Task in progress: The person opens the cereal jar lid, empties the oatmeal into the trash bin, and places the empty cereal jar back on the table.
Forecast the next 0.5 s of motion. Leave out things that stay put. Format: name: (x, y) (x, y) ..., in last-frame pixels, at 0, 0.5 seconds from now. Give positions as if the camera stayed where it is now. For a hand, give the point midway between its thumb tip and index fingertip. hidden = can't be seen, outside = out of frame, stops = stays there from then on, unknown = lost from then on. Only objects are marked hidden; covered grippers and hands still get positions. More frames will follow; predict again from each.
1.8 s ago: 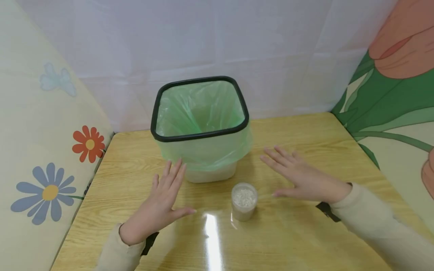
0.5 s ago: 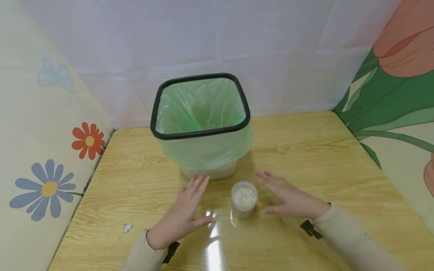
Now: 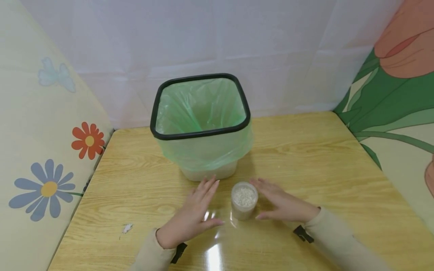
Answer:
left hand: (230, 202) (245, 205)

